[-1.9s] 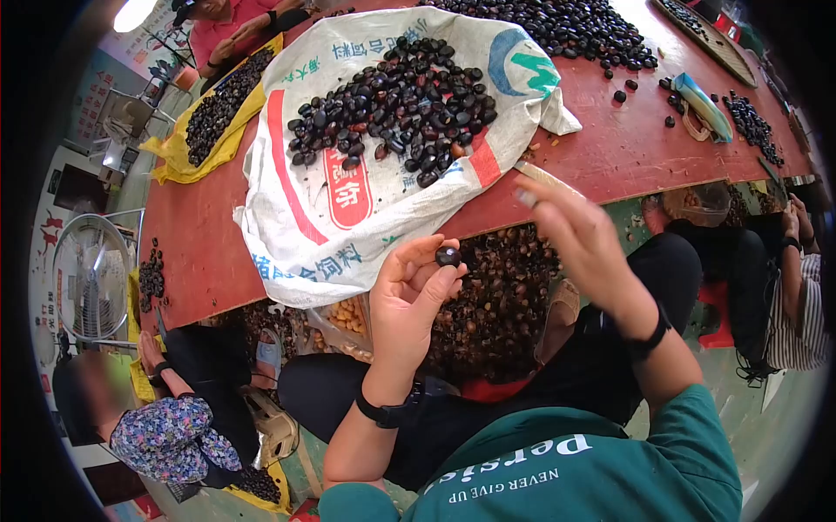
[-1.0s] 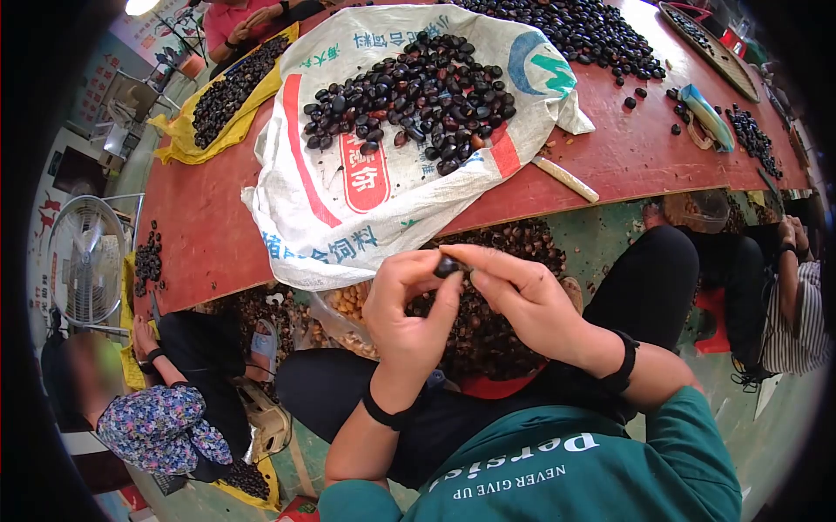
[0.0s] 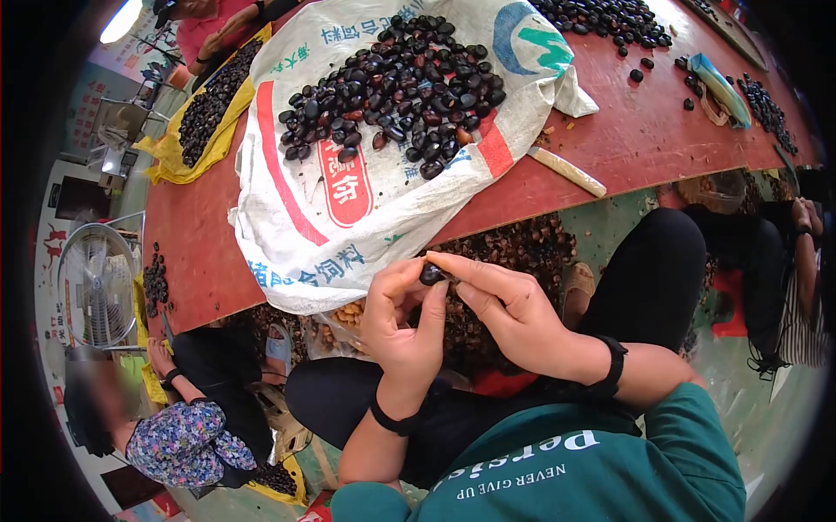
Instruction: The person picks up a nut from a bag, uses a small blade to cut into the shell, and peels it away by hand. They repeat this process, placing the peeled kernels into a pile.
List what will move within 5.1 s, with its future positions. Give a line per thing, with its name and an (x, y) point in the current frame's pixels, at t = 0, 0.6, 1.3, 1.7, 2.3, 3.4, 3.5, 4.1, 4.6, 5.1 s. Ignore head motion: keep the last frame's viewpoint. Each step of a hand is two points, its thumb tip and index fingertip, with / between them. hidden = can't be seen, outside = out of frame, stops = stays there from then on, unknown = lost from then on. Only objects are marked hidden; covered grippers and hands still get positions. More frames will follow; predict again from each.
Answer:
small metal blade with dark handle: (452, 279) (454, 296) (461, 296) (465, 296) (472, 275) (459, 291) (461, 292) (459, 282) (460, 282) (456, 291)
left hand: (440, 288)/(418, 267) (445, 298)/(412, 287) (407, 288)/(414, 255) (431, 295)/(430, 269) (431, 300)/(424, 260) (437, 294)/(423, 273) (440, 296)/(428, 277) (419, 287)/(410, 257) (423, 288)/(411, 257) (437, 294)/(420, 270)
right hand: (462, 289)/(435, 257) (461, 306)/(434, 274) (472, 298)/(463, 263) (469, 309)/(439, 265) (484, 281)/(460, 257) (469, 301)/(445, 269) (470, 300)/(447, 273) (468, 293)/(445, 251) (470, 297)/(449, 245) (465, 304)/(442, 265)

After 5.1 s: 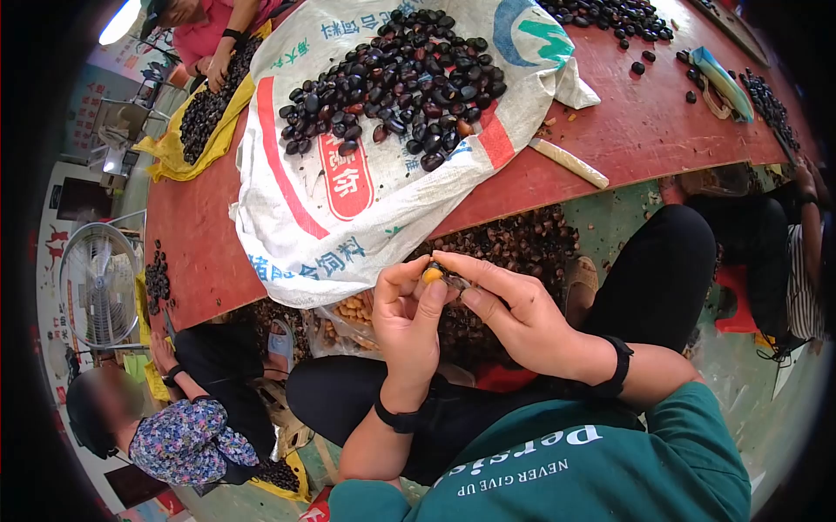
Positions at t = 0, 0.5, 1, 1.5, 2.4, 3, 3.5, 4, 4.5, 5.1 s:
small metal blade with dark handle: (457, 282) (459, 284) (461, 287) (461, 282) (458, 287) (459, 282) (460, 285) (470, 270) (464, 282) (468, 271)
left hand: (438, 285)/(421, 262) (440, 289)/(423, 266) (445, 299)/(422, 279) (432, 290)/(414, 257) (443, 296)/(423, 277) (427, 283)/(415, 254) (439, 287)/(421, 271) (443, 289)/(433, 267) (438, 288)/(426, 263) (427, 284)/(421, 258)
right hand: (467, 295)/(442, 256) (470, 295)/(444, 252) (470, 295)/(444, 266) (470, 292)/(449, 249) (470, 299)/(446, 265) (470, 296)/(449, 252) (469, 294)/(446, 259) (479, 277)/(459, 253) (472, 290)/(446, 259) (474, 280)/(455, 250)

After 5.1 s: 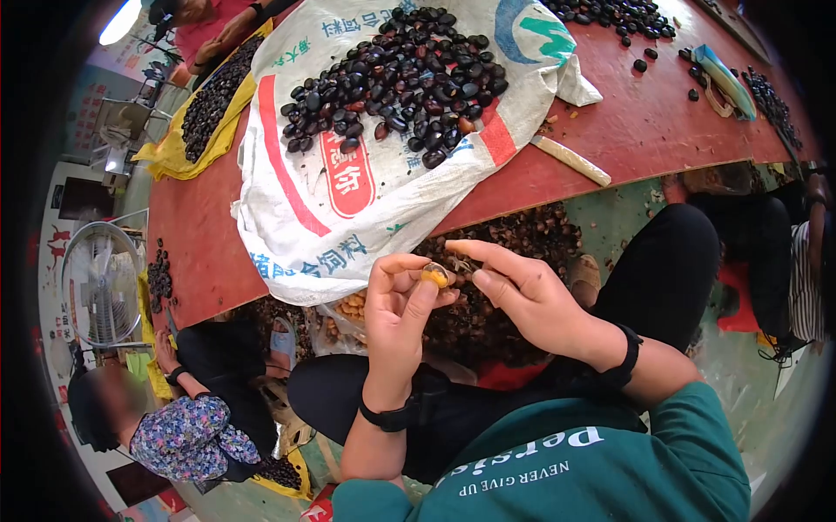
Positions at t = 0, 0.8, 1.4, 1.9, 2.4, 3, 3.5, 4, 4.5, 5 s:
dark-shelled nut with yellow kernel: (435, 275) (453, 280) (442, 281) (436, 273) (439, 273) (445, 279) (421, 279) (435, 272) (440, 282) (448, 284)
small metal blade with dark handle: (469, 269) (465, 280) (470, 280) (467, 280) (465, 277) (469, 281) (463, 287) (461, 277) stops
left hand: (428, 281)/(422, 255) (458, 290)/(446, 269) (444, 287)/(428, 267) (443, 286)/(422, 267) (443, 283)/(427, 256) (450, 289)/(430, 268) (421, 272)/(407, 275) (424, 274)/(412, 262) (416, 264)/(422, 264) (444, 284)/(432, 272)
right hand: (475, 278)/(456, 248) (474, 283)/(454, 251) (470, 291)/(448, 259) (471, 290)/(448, 257) (469, 292)/(448, 259) (469, 292)/(448, 264) (469, 300)/(450, 267) (476, 280)/(454, 252) (468, 299)/(440, 264) (473, 297)/(442, 264)

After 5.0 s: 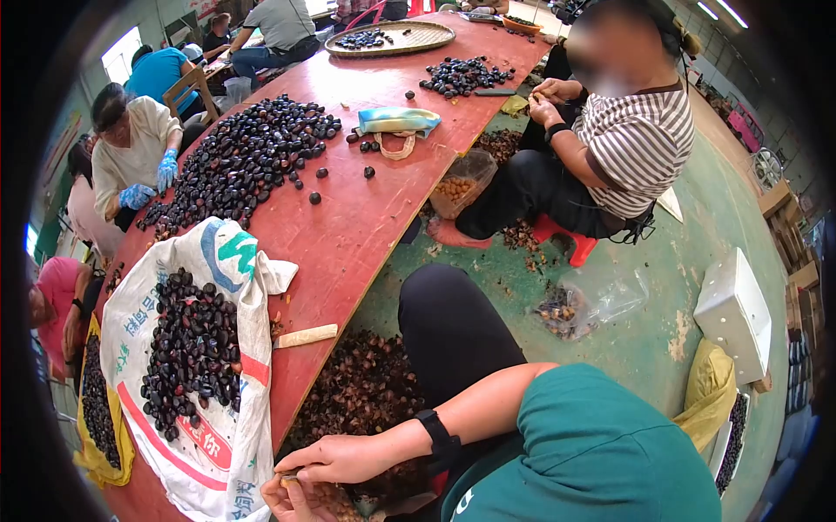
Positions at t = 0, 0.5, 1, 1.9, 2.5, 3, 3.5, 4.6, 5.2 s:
small metal blade with dark handle: (293, 472) (294, 474) (296, 475) (292, 468) (289, 464) (314, 449) (316, 456) (292, 393) (307, 415)
left hand: (282, 482)/(278, 477) (300, 479)/(284, 480) (297, 483)/(274, 480) (296, 481)/(274, 472) (286, 484)/(275, 461) (272, 494)/(281, 484) (288, 504)/(297, 493) (274, 416)/(263, 406) (271, 416)/(260, 407)
right hand: (303, 478)/(278, 470) (306, 471)/(281, 467) (305, 480)/(272, 468) (305, 471)/(276, 465) (296, 461)/(274, 457) (308, 464)/(309, 453) (308, 473)/(319, 464) (303, 398)/(275, 385) (320, 414)/(280, 404)

